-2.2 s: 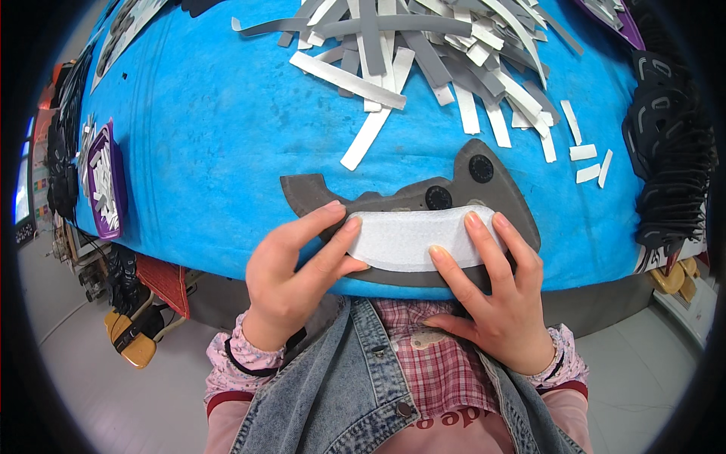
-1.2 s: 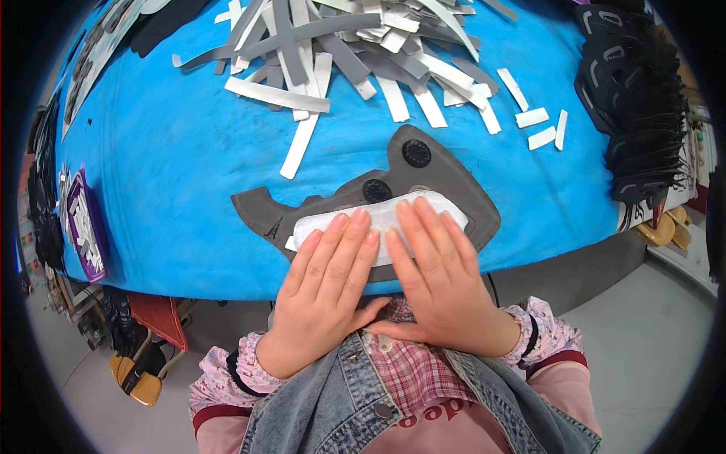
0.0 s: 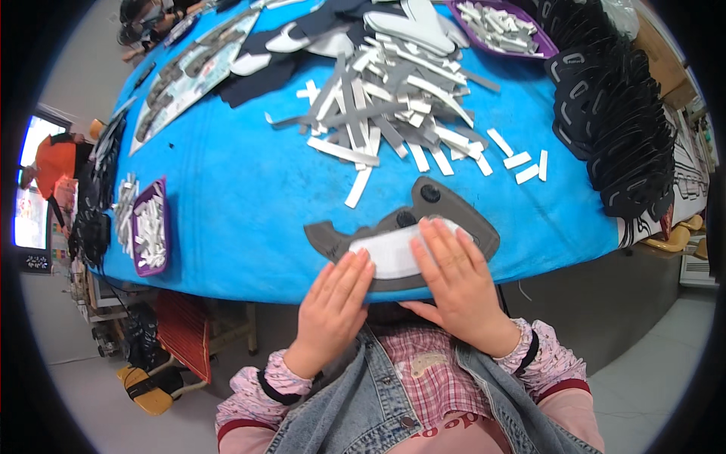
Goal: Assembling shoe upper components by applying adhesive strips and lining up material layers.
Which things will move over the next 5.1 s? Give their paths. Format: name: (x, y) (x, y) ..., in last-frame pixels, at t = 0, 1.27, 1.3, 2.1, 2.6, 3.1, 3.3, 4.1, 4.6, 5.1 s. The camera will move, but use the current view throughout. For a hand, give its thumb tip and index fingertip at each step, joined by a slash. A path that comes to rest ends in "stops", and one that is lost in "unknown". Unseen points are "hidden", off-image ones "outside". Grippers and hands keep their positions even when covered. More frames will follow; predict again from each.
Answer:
grey-backed shoe upper panel: (408, 229) (400, 323) (414, 292) hidden hidden hidden hidden hidden hidden hidden
white fabric lining piece: (397, 252) (401, 302) (421, 278) hidden hidden hidden hidden hidden hidden hidden
black MASTIFF shoe upper panel: (206, 52) (206, 52) (206, 52) (206, 52) (206, 52) (206, 52) (206, 52) (212, 48) (209, 50) (191, 67)
printed paper sheet: (191, 77) (191, 77) (191, 77) (191, 77) (191, 77) (191, 77) (191, 77) (183, 64) (182, 56) (171, 51)
left hand: (358, 307)/(369, 262) (357, 326)/(349, 310) (352, 322)/(333, 301) (322, 295)/(300, 263) (243, 225)/(218, 187) (170, 186)/(162, 165) (178, 114)/(178, 97) (262, 41)/(245, 45) (260, 35)/(257, 24) (229, 58)/(225, 65)
right hand: (411, 302)/(418, 239) (459, 303)/(458, 287) (472, 292)/(475, 275) (595, 186)/(630, 188) (627, 214)/(650, 211) (534, 220)/(563, 178) (532, 219)/(556, 179) (529, 243)/(549, 206) (521, 244)/(543, 199) (524, 247)/(543, 211)

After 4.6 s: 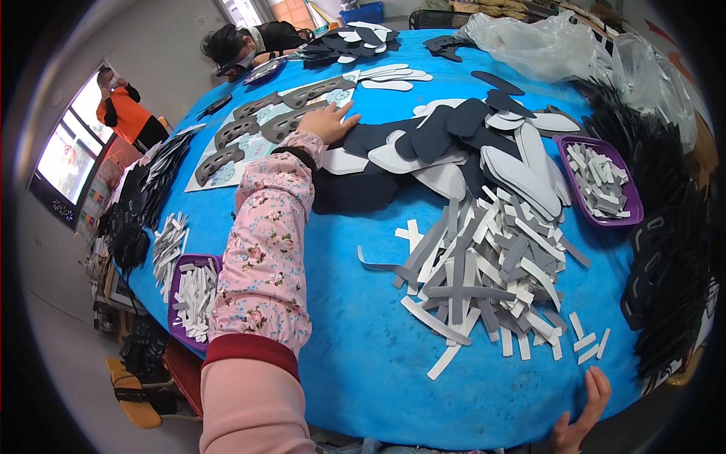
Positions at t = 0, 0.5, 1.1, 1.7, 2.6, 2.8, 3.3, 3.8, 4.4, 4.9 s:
black MASTIFF shoe upper panel: (293, 118) (271, 133) (244, 160) (214, 178) (278, 314) (334, 338) (354, 357) outside (514, 360) (381, 416)
printed paper sheet: (267, 131) (257, 137) (258, 205) stops
short grey adhesive strip: hidden hidden hidden hidden (532, 394) (496, 409) (487, 406) (490, 414) (494, 423) (488, 395)
left hand: (350, 120)/(348, 104) (314, 137)/(307, 140) (259, 179)/(248, 178) (156, 201)/(161, 182) (204, 368)/(193, 335) (227, 373)/(212, 333) (239, 375)/(226, 340) outside/(397, 438) (370, 447)/(438, 404) (359, 419)/(380, 406)
right hand: (559, 411)/(589, 369) (560, 411)/(586, 375) (564, 402)/(587, 366) (567, 399)/(591, 371) (548, 384)/(553, 381) (516, 392)/(520, 384) (487, 400)/(489, 390) outside/(479, 452) (584, 406)/(598, 357) (507, 406)/(516, 392)

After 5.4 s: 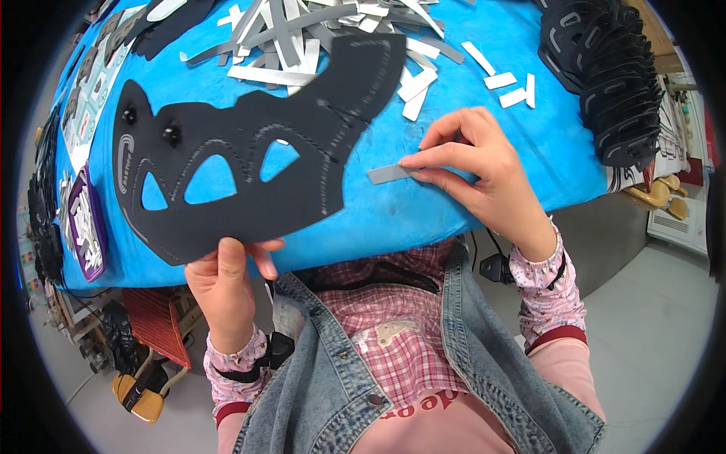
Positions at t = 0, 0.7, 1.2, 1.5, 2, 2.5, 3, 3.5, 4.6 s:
black MASTIFF shoe upper panel: (233, 176) (320, 177) (329, 180) (330, 177) (330, 177) (330, 176) (329, 176) (327, 174) (110, 145)
left hand: (216, 241)/(248, 227) (296, 216)/(294, 218) (309, 228)/(307, 225) (320, 227)/(314, 219) (314, 225)/(310, 221) (314, 225)/(310, 223) (312, 224)/(311, 221) (317, 208)/(313, 210) (95, 263)/(96, 238)
right hand: (426, 179)/(418, 165) (440, 184)/(454, 181) (445, 177)/(452, 167) (445, 173)/(451, 163) (445, 176)/(448, 165) (443, 177)/(449, 167) (441, 177)/(451, 170) (426, 242)/(418, 213) (389, 176)/(375, 150)

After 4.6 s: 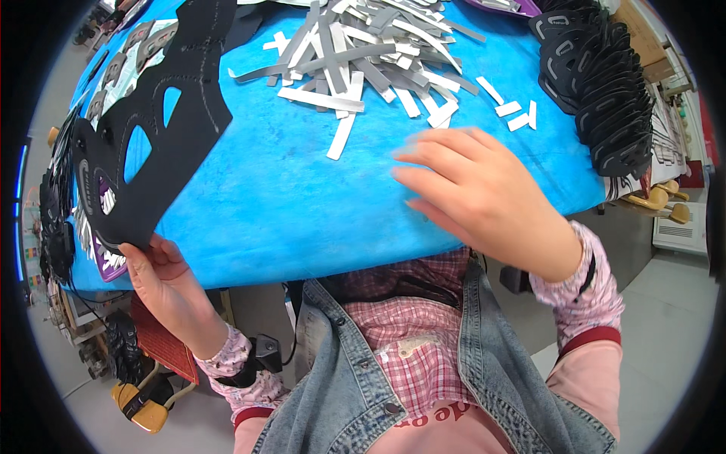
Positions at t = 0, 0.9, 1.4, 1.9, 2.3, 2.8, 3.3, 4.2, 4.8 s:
black MASTIFF shoe upper panel: (153, 142) (168, 161) (228, 169) (234, 168) (229, 170) (238, 166) (260, 161) (279, 145) (278, 171)
long grey and white adhesive strip: (341, 134) (434, 185) (383, 200) (411, 189) stops
left hand: (124, 255)/(128, 231) (128, 258)/(135, 233) (166, 245)/(182, 231) (171, 244)/(184, 225) (169, 252)/(181, 238) (171, 245)/(189, 235) (184, 234)/(208, 232) (192, 221)/(216, 216) (200, 238)/(225, 220)
right hand: (423, 189)/(414, 166) (472, 177)/(483, 142) (382, 270)/(385, 196) (401, 288)/(396, 220) unknown

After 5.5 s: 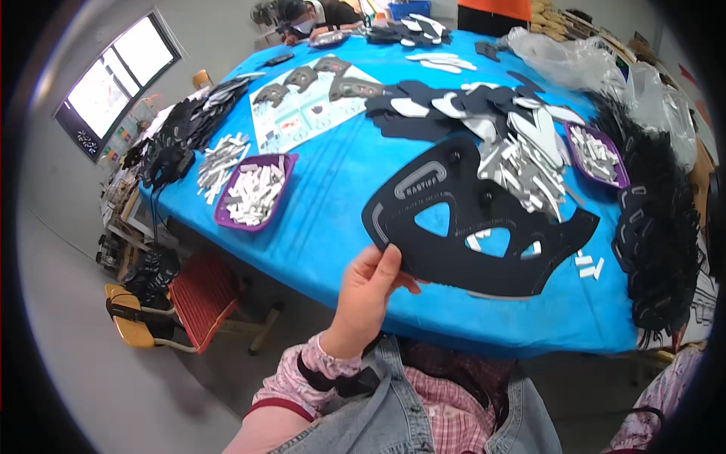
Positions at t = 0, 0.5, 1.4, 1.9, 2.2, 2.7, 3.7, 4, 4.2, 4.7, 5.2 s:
black MASTIFF shoe upper panel: (476, 233) (482, 242) (485, 238) (470, 236) (459, 229) (512, 295) (507, 309) stops
left hand: (391, 246)/(412, 252) (394, 254)/(414, 254) (400, 252)/(422, 254) (382, 252)/(401, 257) (361, 243)/(383, 248) (430, 294)/(422, 261) (433, 334)/(446, 310) stops

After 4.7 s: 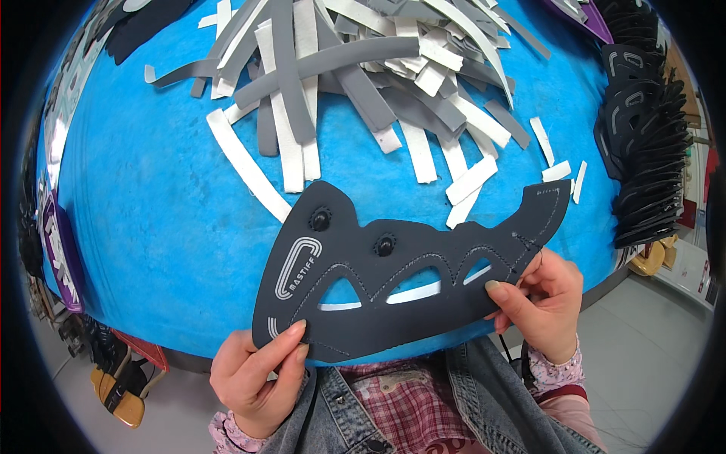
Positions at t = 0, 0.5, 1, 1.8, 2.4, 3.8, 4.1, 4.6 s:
black MASTIFF shoe upper panel: (403, 284) (402, 283) (401, 284) (402, 283) (396, 281) (389, 272) (395, 267) (392, 258)
left hand: (296, 346)/(292, 324) (297, 345)/(291, 322) (296, 344)/(291, 322) (294, 346)/(290, 322) (288, 346)/(284, 321) (284, 337)/(278, 310) (295, 336)/(292, 309) (300, 342)/(247, 295)
right hand: (485, 286)/(505, 287) (485, 288)/(505, 288) (484, 288)/(506, 289) (483, 289)/(503, 289) (480, 287)/(496, 291) (467, 274)/(499, 290) (427, 345)/(437, 308) (383, 352)/(391, 292)

